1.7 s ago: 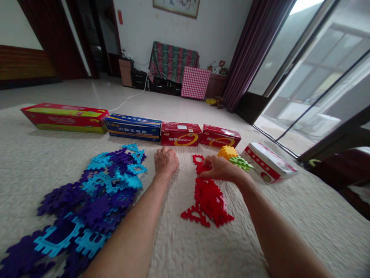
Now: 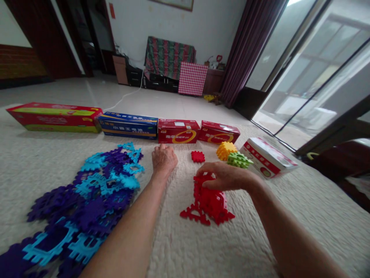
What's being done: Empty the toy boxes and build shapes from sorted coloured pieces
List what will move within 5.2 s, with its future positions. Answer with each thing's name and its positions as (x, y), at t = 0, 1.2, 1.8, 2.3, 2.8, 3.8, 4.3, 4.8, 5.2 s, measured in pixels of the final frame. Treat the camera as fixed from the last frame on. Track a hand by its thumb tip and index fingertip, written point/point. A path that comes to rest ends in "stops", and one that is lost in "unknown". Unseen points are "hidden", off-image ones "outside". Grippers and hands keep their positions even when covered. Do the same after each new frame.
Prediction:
red square toy piece: (203, 181) (199, 177) (198, 155) (199, 155) (199, 155) hidden hidden hidden hidden
red square toy piece: hidden hidden hidden (204, 196) (206, 196) (198, 154) stops
left hand: (171, 153)/(172, 153) (171, 153)/(173, 153) (171, 153)/(173, 153) (171, 153)/(172, 153) (171, 152)/(171, 153) (171, 152)/(173, 153) (171, 152)/(173, 153) (170, 155)/(173, 154) (175, 163)/(178, 161)
right hand: (206, 184)/(197, 180) (201, 183)/(198, 176) (198, 157)/(195, 150) (204, 164)/(199, 159) (216, 201)/(200, 197) (202, 158)/(199, 148) (202, 158)/(200, 148) (218, 186)/(209, 175) (218, 203)/(211, 187)

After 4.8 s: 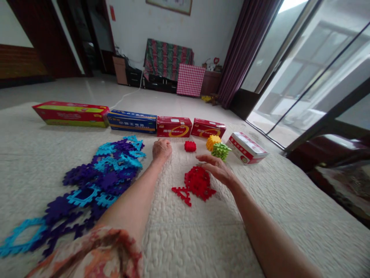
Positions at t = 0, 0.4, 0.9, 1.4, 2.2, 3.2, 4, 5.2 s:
red square toy piece: hidden hidden hidden (190, 174) (189, 173) (190, 143) (190, 143) hidden
red square frame piece: hidden hidden hidden hidden hidden (208, 177) (210, 176) (190, 142)
left hand: (167, 145)/(170, 145) (171, 151)/(173, 150) (171, 149)/(173, 150) stops
right hand: (202, 165)/(197, 158) (201, 176)/(198, 167) (199, 171)/(197, 166) (201, 168)/(195, 164) (189, 176)/(185, 168) (199, 151)/(194, 145) (212, 184)/(207, 173) (198, 156)/(194, 152)

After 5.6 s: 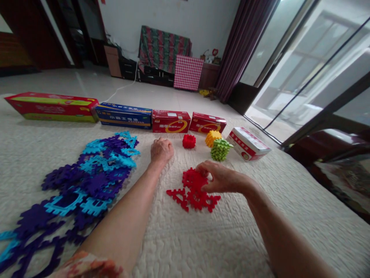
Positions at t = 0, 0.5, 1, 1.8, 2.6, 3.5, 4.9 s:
red square window piece: (197, 198) (196, 199) (193, 151) (190, 143) (190, 140) hidden hidden
red square toy piece: hidden hidden (200, 183) (200, 183) (199, 178) (190, 145) (191, 141)
left hand: (168, 145)/(170, 146) (168, 145)/(170, 146) (168, 145)/(171, 147) (169, 145)/(171, 146) (170, 159)/(173, 159) (170, 156)/(173, 156) (169, 155)/(172, 157)
right hand: (204, 186)/(199, 176) (197, 212)/(193, 193) (194, 160)/(191, 148) (192, 151)/(189, 139) (200, 190)/(198, 174) (191, 154)/(191, 141) (192, 185)/(186, 174)

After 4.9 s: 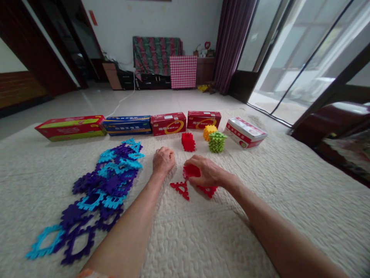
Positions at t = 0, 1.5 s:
red square toy piece: (191, 171) (188, 138)
right hand: (191, 177)/(185, 168) (193, 152)/(189, 151)

